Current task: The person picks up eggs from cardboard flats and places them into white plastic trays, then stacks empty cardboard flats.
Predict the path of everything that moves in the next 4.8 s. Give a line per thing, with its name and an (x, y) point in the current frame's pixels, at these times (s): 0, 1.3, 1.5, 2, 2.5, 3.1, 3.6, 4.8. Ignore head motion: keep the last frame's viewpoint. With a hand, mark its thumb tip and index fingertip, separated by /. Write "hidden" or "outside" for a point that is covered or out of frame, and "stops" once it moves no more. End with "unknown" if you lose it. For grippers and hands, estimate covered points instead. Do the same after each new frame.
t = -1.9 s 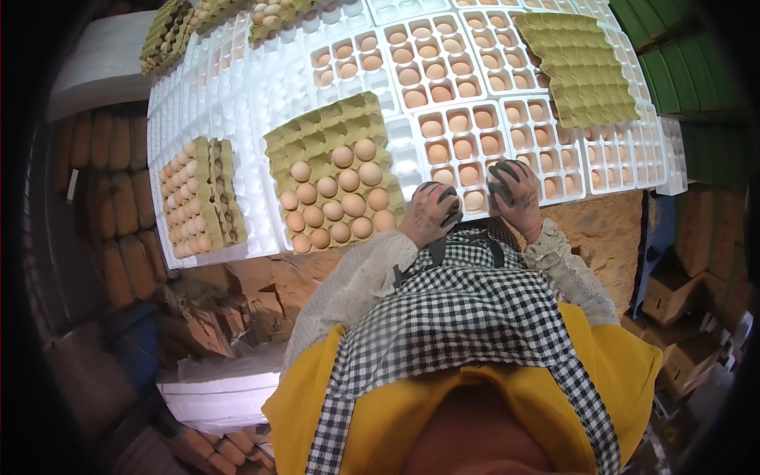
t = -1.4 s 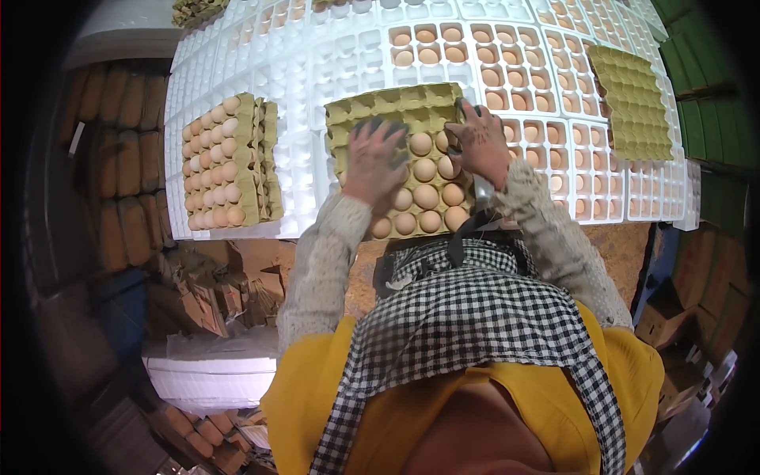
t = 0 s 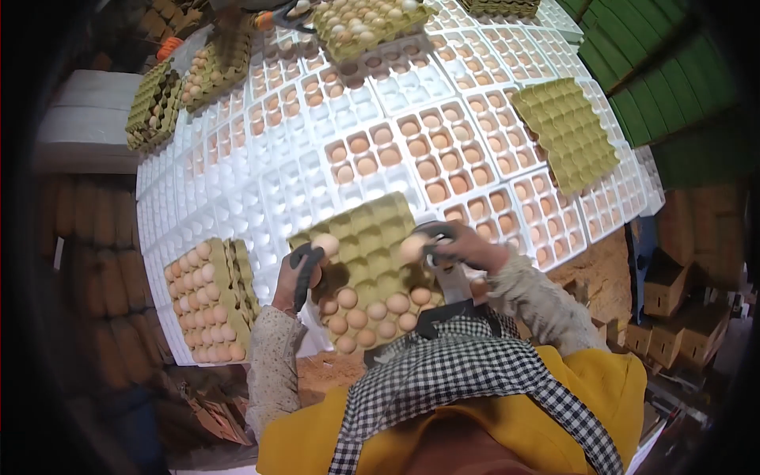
handful of eggs: hidden (318, 297) (317, 304) (311, 316) (349, 314) (336, 324) (326, 180) hidden
handful of eggs: hidden (390, 283) (351, 298) (396, 299) (430, 264) (420, 284) (457, 66) hidden
left hand: (322, 249)/(326, 246) (320, 290)/(307, 268) (328, 306)/(316, 279) (322, 318)/(319, 298) (363, 329)/(353, 306) (339, 337)/(327, 318) (340, 186)/(325, 176) (309, 262)/(304, 245)
right hand: (431, 248)/(418, 237) (385, 285)/(376, 260) (354, 309)/(359, 290) (396, 309)/(391, 282) (431, 291)/(418, 263) (431, 294)/(431, 283) (470, 83)/(467, 70) (403, 226)/(398, 208)

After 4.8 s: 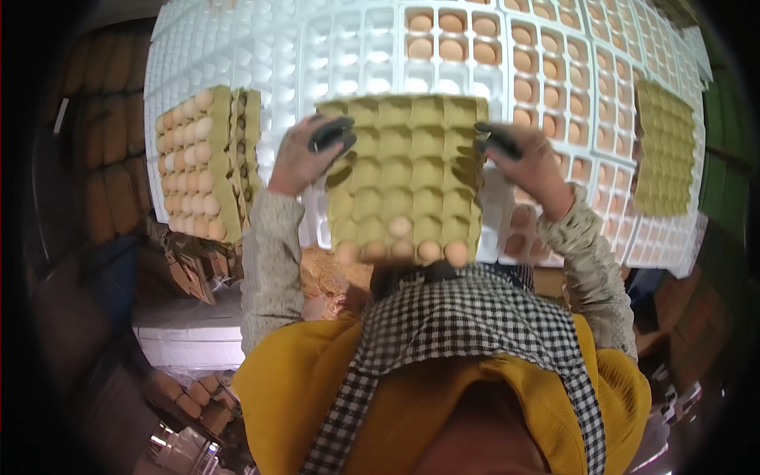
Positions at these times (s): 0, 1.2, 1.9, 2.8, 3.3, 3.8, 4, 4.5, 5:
green cardboard egg flat: (404, 176) (404, 176) (404, 176) (404, 176) (404, 176) (404, 176) (404, 176) (410, 179) (506, 135)
pale egg: (400, 227) outside hidden hidden hidden hidden hidden hidden hidden
handful of eggs: (360, 252) (374, 254) (377, 230) (351, 65) outside outside hidden hidden hidden
handful of eggs: (443, 252) (443, 252) (456, 261) (485, 104) outside outside outside hidden hidden
left hand: (341, 144)/(342, 120) (389, 257)/(385, 228) (371, 239)/(378, 215) (366, 80)/(350, 57) outside outside (336, 37)/(325, 19) (344, 235)/(333, 212) (382, 239)/(380, 202)
right hand: (479, 150)/(480, 125) outside (465, 263)/(468, 239) (503, 102)/(492, 84) outside outside outside (503, 155)/(515, 140) (604, 209)/(619, 189)

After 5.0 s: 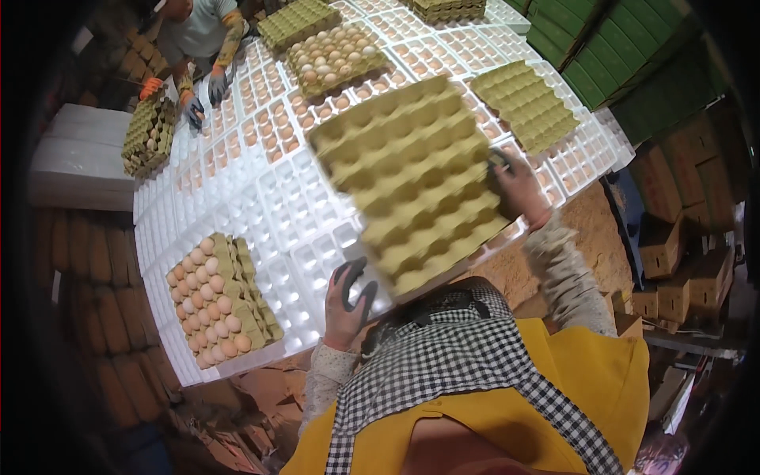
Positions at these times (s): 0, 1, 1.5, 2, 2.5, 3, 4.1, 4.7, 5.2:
green cardboard egg flat: (411, 184) (514, 107) (530, 126) (511, 143) (483, 149) stops
handful of eggs: hidden hidden hidden hidden (184, 276) (159, 271) (204, 272) (212, 191) (221, 172)
handful of eggs: hidden hidden hidden hidden (206, 248) (230, 243) (224, 273) (268, 196) (254, 155)
left hand: (367, 289)/(352, 262) (364, 294)/(339, 272) (322, 325)/(302, 290) (251, 354)/(230, 333) (200, 264)/(192, 238) (158, 260)/(158, 247) (211, 284)/(208, 266) (205, 194)/(213, 197) (226, 166)/(222, 154)
right hand: (493, 167)/(494, 150) (546, 135)/(540, 141) (536, 182)/(544, 178) (535, 183)/(544, 182) (232, 244)/(222, 226) (214, 238)/(220, 225) (225, 271)/(225, 270) (265, 190)/(262, 188) (247, 163)/(249, 146)

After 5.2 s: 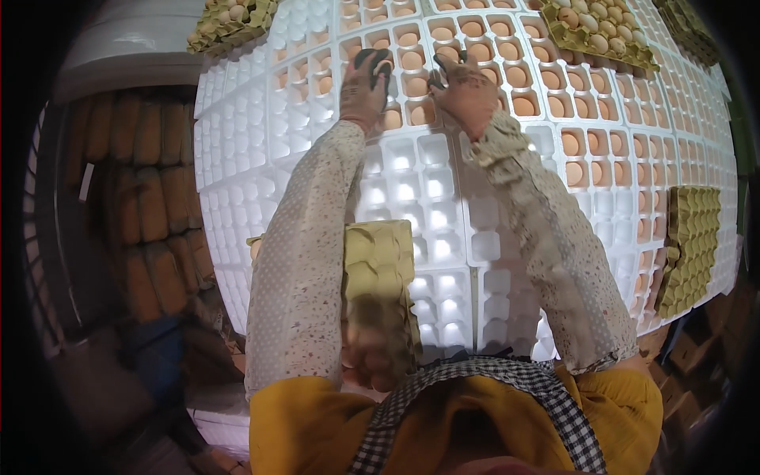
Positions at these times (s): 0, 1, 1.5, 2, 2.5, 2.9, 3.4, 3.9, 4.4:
handful of eggs: hidden (254, 234) (275, 255) (269, 233) (336, 125) (314, 110) hidden hidden hidden
handful of eggs: hidden (315, 265) (298, 258) (317, 275) (333, 78) (349, 107) hidden hidden hidden
handful of eggs: hidden hidden hidden hidden hidden hidden (296, 288) (284, 280) (254, 302)
handful of eggs: hidden hidden hidden hidden hidden hidden (339, 298) (328, 310) (354, 313)
left hand: (386, 77)/(382, 56) (244, 244)/(243, 224) (272, 260)/(261, 246) (274, 254)/(268, 222) (335, 128)/(321, 110) (321, 103)/(317, 86) (295, 304)/(293, 272) (283, 276)/(266, 257) (250, 307)/(250, 279)
right hand: (430, 89)/(438, 63) (317, 271)/(307, 253) (305, 262)/(305, 242) (331, 284)/(327, 266) (326, 86)/(345, 78) (342, 110)/(341, 91) (345, 307)/(320, 277) (336, 322)/(334, 301) (358, 328)/(355, 310)

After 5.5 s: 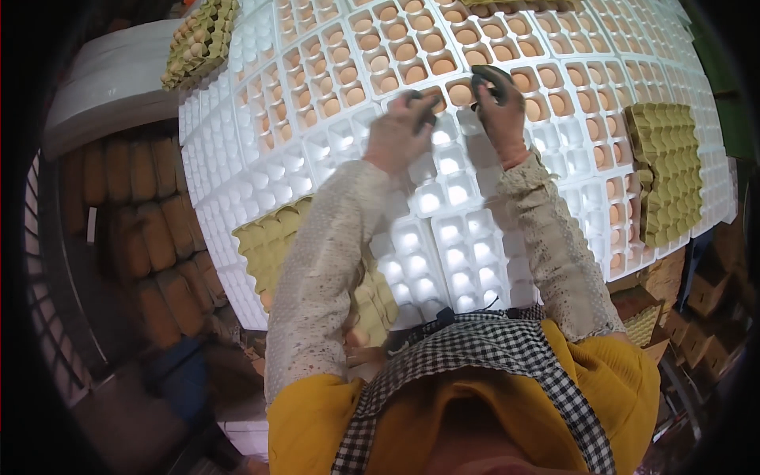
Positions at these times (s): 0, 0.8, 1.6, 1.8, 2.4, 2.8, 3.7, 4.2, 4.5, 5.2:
handful of eggs: hidden (314, 323) (323, 313) (281, 332) (416, 239) (422, 172) hidden hidden hidden hidden
handful of eggs: hidden (340, 304) (361, 320) (377, 305) (533, 165) (486, 147) (462, 159) hidden hidden hidden
handful of eggs: hidden hidden hidden hidden hidden (273, 305) (273, 305) (267, 314) (268, 293) (244, 337)
handful of eggs: hidden hidden hidden hidden hidden (292, 312) (292, 312) (292, 312) (275, 317) (320, 325)
left hand: (430, 128)/(430, 104) (268, 274)/(263, 249) (330, 308)/(330, 287) (295, 326)/(301, 298) (414, 247)/(398, 213) (435, 166)/(416, 146) (265, 331)/(252, 320) (267, 311)/(260, 297) (275, 293)/(263, 273) (254, 337)/(240, 309)
right hand: (469, 87)/(470, 71) (360, 288)/(353, 247) (355, 340)/(348, 303) (377, 328)/(372, 307) (525, 184)/(532, 160) (475, 177)/(472, 152) (464, 163)/(450, 138) (313, 299)/(284, 277) (283, 323)/(272, 305) (325, 330)/(315, 309)

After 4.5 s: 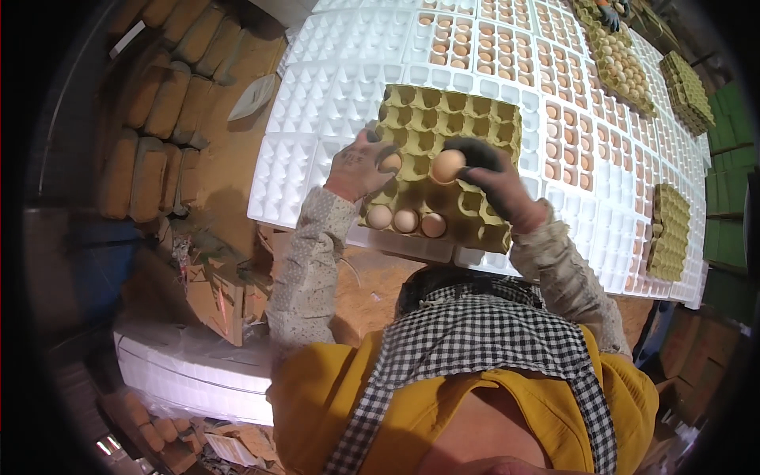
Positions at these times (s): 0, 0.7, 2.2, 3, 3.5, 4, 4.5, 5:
green cardboard egg flat: (444, 164) (444, 164) (444, 164) (439, 164) (611, 141) (669, 236) stops
handful of eggs: (385, 162) (334, 185) (597, 164) hidden hidden hidden hidden hidden
handful of eggs: (448, 166) (439, 220) (628, 202) hidden hidden hidden hidden hidden
brown egg: hidden hidden hidden hidden hidden hidden (493, 198) (523, 178)
left hand: (391, 168)/(388, 142) (339, 197)/(341, 156) (601, 173)/(607, 160) (370, 186)/(351, 174) (525, 224)/(522, 181) (489, 222)/(473, 190) (474, 211)/(468, 181) (475, 169)/(471, 155)
right hand: (452, 178)/(440, 157) (441, 229)/(438, 203) (615, 205)/(625, 190) (487, 251)/(496, 205) (607, 226)/(617, 207) (660, 280)/(667, 261) (648, 242)/(651, 226) (530, 188)/(529, 169)

